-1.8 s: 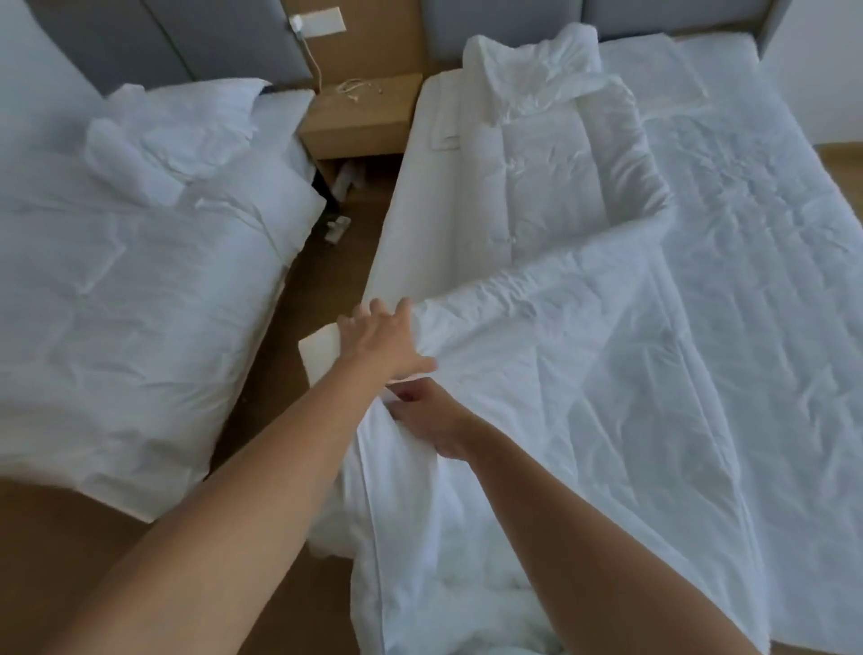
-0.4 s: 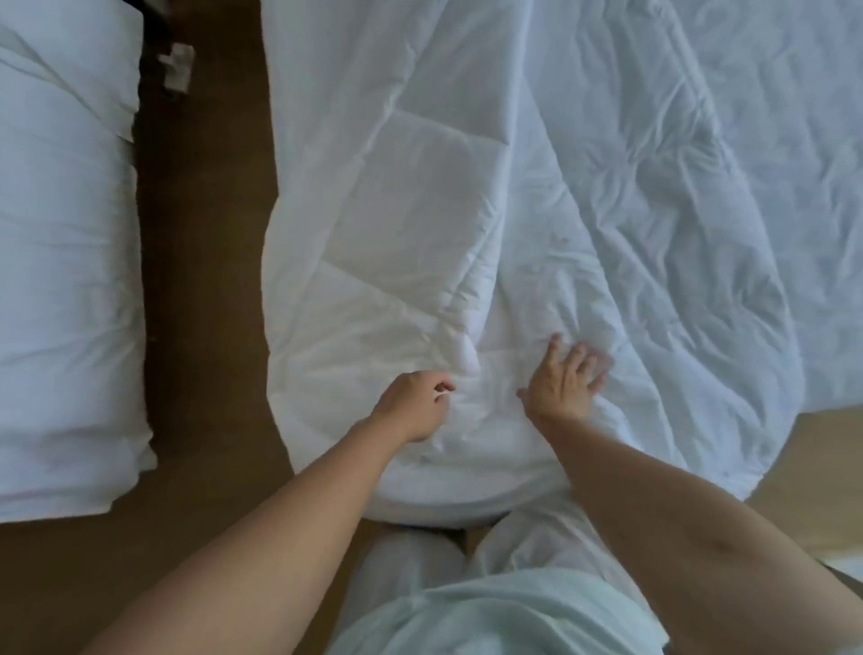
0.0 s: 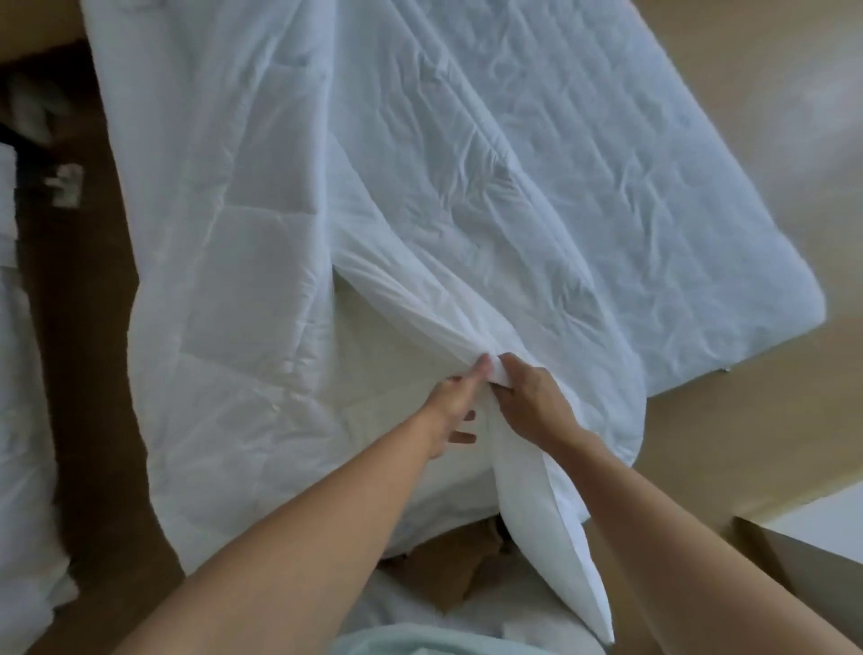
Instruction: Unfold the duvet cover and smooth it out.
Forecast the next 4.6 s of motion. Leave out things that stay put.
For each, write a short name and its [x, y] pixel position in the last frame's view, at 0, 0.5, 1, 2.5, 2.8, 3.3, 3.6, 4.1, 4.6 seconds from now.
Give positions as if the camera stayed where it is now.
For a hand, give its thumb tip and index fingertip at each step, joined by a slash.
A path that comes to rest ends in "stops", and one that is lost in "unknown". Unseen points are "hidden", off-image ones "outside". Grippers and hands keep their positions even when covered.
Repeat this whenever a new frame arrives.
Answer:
white quilted comforter: [391, 257] [516, 182] [604, 114] [353, 146] [353, 146] [353, 146] [353, 146] [353, 146] [297, 110]
left hand: [490, 355]/[489, 384] [683, 151]/[686, 160] [805, 81]/[763, 118] outside outside outside outside outside outside
right hand: [497, 379]/[502, 379] [762, 286]/[748, 291] outside outside outside outside outside outside outside

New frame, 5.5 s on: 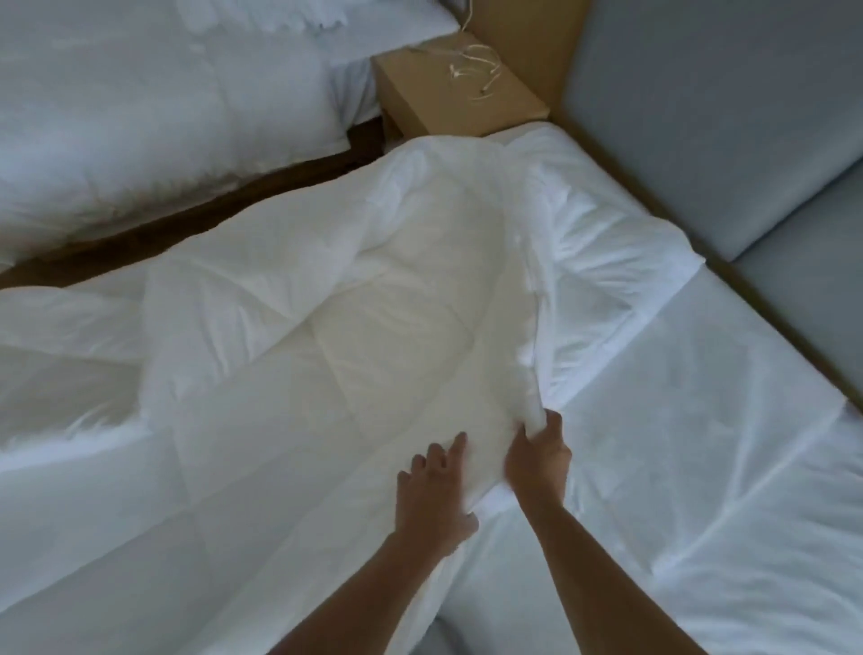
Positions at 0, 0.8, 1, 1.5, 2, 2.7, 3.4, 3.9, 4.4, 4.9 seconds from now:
white quilted comforter: [270, 405] [339, 561] [360, 585] [412, 561] [323, 488] [323, 488] [323, 488] hidden [173, 520] [173, 520]
left hand: [472, 516]/[462, 439] outside outside outside outside unknown
right hand: [530, 429]/[537, 415] outside outside outside outside unknown

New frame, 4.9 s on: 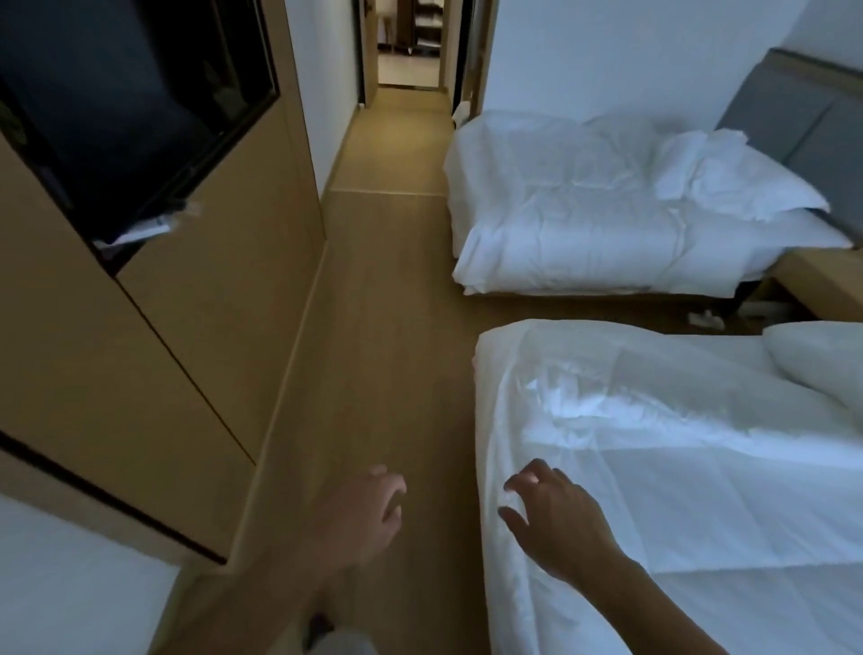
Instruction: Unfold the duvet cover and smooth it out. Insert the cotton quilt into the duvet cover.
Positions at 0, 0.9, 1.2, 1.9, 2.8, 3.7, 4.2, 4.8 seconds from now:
white quilted comforter: [715, 473] [715, 473] [715, 473] [715, 473] [715, 473] [826, 433] outside outside
left hand: [405, 501]/[408, 491] [490, 216]/[499, 216] [529, 184]/[536, 186] [627, 179]/[635, 183] [776, 309]/[820, 320] [843, 294]/[840, 299] outside outside
right hand: [494, 505]/[501, 483] [524, 234]/[535, 242] [555, 200]/[566, 208] [631, 199]/[634, 211] [791, 343]/[808, 363] [741, 303]/[741, 315] outside outside

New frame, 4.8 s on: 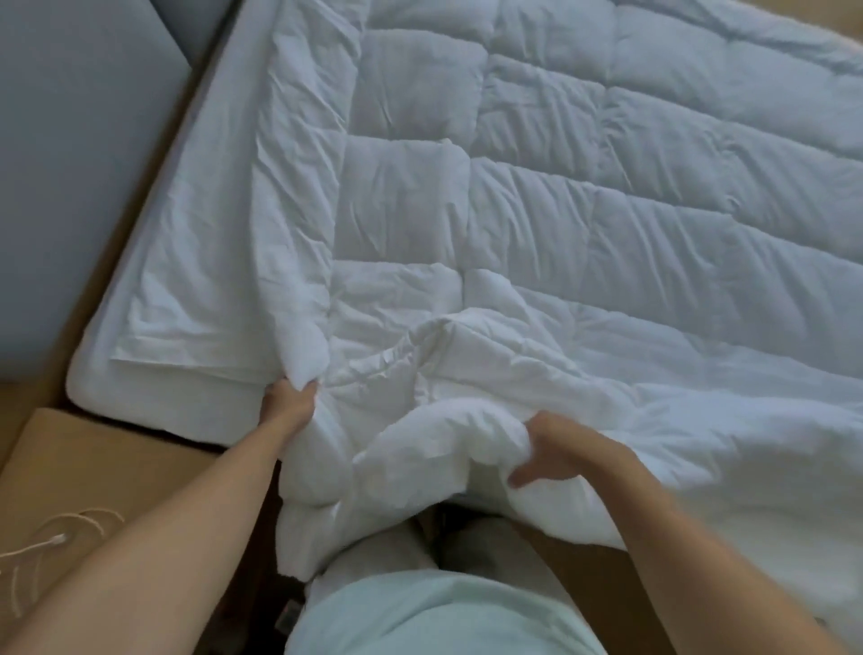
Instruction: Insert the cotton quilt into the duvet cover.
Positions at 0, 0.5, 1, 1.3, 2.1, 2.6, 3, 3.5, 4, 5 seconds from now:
white quilted comforter: [593, 257] [614, 199] [546, 168] [488, 198] [530, 244] [608, 236] [563, 165] stops
white duvet cover with orange mark: [202, 257] [202, 257] [202, 257] [202, 257] [202, 257] [292, 215] [283, 183] [254, 132] [223, 241] [249, 234]
left hand: [315, 380]/[293, 392] [433, 358]/[428, 341] [367, 422]/[361, 386] [341, 358]/[347, 353] [391, 353]/[410, 332] [363, 296]/[367, 301] [326, 254]/[322, 262] [131, 167]/[147, 181] outside/[6, 43] outside
right hand: [507, 480]/[526, 451] [406, 294]/[406, 246] [476, 288]/[470, 232] [397, 328]/[393, 298] [448, 358]/[435, 321] [467, 360]/[457, 321] [399, 301]/[408, 282] [250, 159]/[249, 151] [132, 71]/[112, 90] [105, 26]/outside

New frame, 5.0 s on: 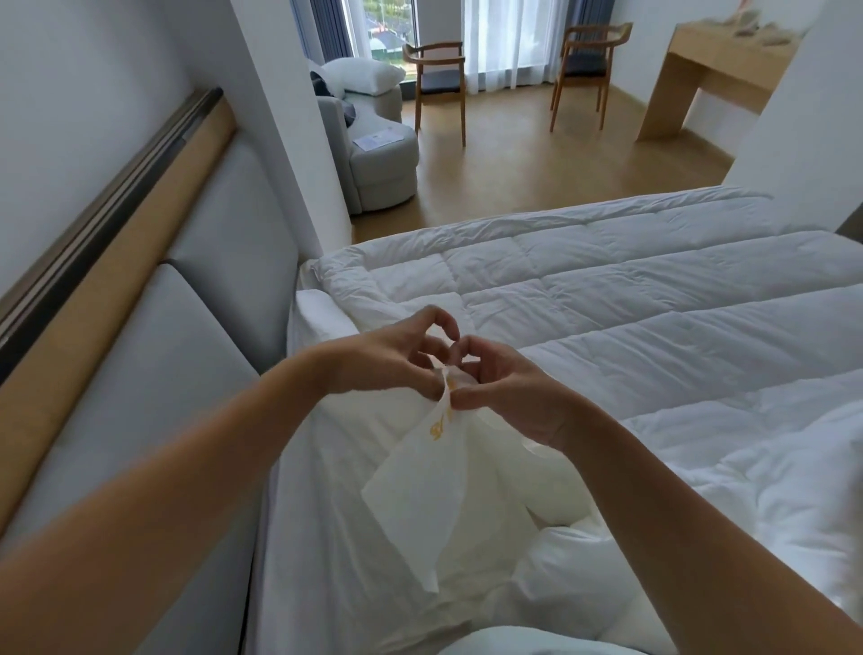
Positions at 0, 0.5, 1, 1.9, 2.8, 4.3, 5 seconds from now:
white duvet cover with orange mark: [418, 486] [394, 503] [344, 487] [315, 503] [314, 461] [393, 500] [374, 485]
left hand: [444, 394]/[457, 349] [373, 402]/[361, 420] [211, 558]/[278, 495] [189, 611]/[164, 607] [107, 590]/[77, 587] [377, 474]/[384, 470] [279, 457]/[328, 415]
right hand: [445, 403]/[444, 371] [395, 409]/[415, 378] [378, 629]/[373, 618] [385, 575]/[389, 566] [492, 527]/[485, 507] [449, 443]/[453, 417] [347, 391]/[374, 381]

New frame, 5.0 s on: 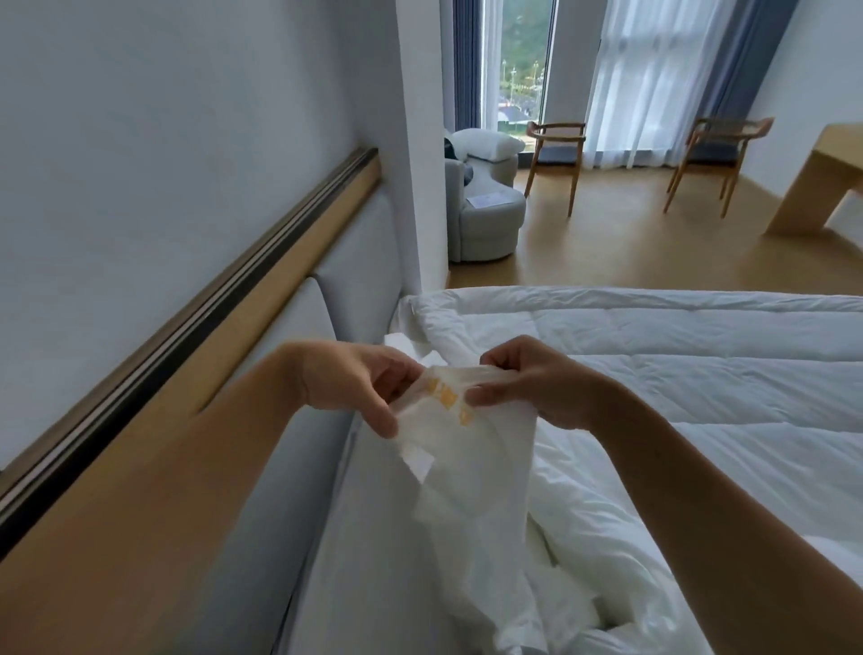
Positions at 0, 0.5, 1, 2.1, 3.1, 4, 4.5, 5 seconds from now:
white duvet cover with orange mark: [465, 486] [469, 469] [486, 470] [452, 316] outside [411, 479] [394, 470] [381, 455]
left hand: [400, 440]/[435, 420] [485, 346]/[502, 360] [495, 344]/[505, 365] [445, 193]/[448, 196] outside [377, 307]/[404, 295] [356, 311]/[384, 326] [348, 366]/[366, 360]
right hand: [462, 401]/[480, 401] [511, 387]/[485, 365] [525, 404]/[482, 381] [457, 132]/[438, 122] outside [392, 293]/[380, 287] [401, 328]/[386, 331] [374, 351]/[372, 356]

